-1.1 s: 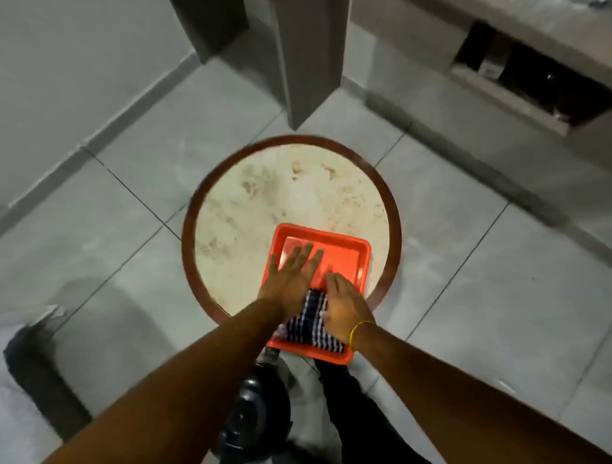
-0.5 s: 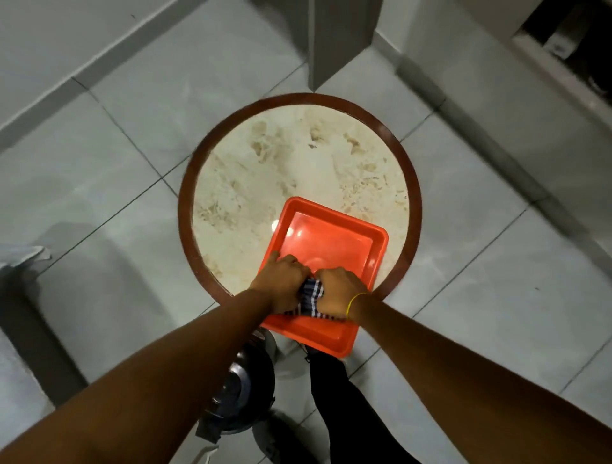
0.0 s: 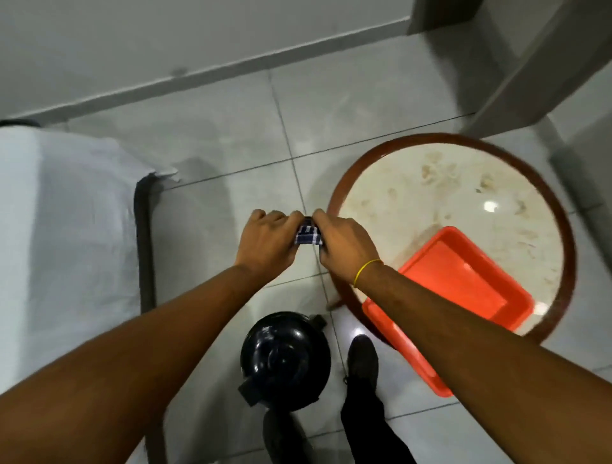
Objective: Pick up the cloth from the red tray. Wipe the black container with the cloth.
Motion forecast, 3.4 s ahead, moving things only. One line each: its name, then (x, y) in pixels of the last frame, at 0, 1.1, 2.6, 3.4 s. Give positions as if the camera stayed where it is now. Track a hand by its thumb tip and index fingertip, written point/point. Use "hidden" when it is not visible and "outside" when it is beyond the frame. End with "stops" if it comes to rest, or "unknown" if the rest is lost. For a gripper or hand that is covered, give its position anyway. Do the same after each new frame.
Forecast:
dark blue and white checked cloth: (308, 232) (265, 357) (297, 368) (280, 385)
left hand: (296, 238)/(297, 225) (236, 383)/(248, 388) (237, 385)/(245, 391) (242, 383)/(247, 389)
right hand: (325, 243)/(318, 228) (247, 374)/(243, 348) (296, 349)/(330, 367) (296, 407)/(279, 410)

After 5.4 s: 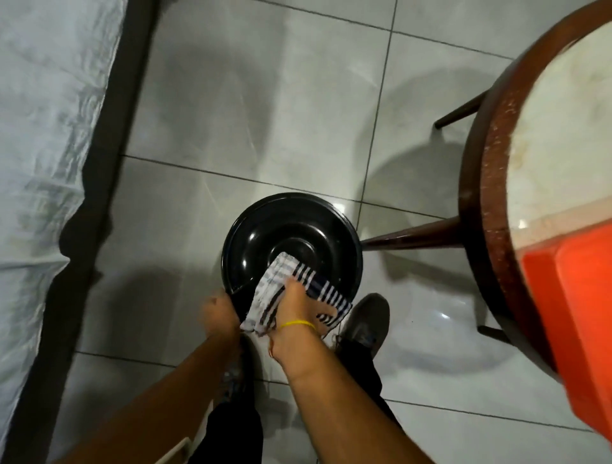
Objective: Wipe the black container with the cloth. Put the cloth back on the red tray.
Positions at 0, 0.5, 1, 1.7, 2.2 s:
dark blue and white checked cloth: (292, 295) (295, 293) (326, 263) (369, 289) outside
right hand: (290, 277)/(322, 300) (273, 333)/(247, 307) (325, 245)/(346, 216) (393, 282)/(389, 286) unknown

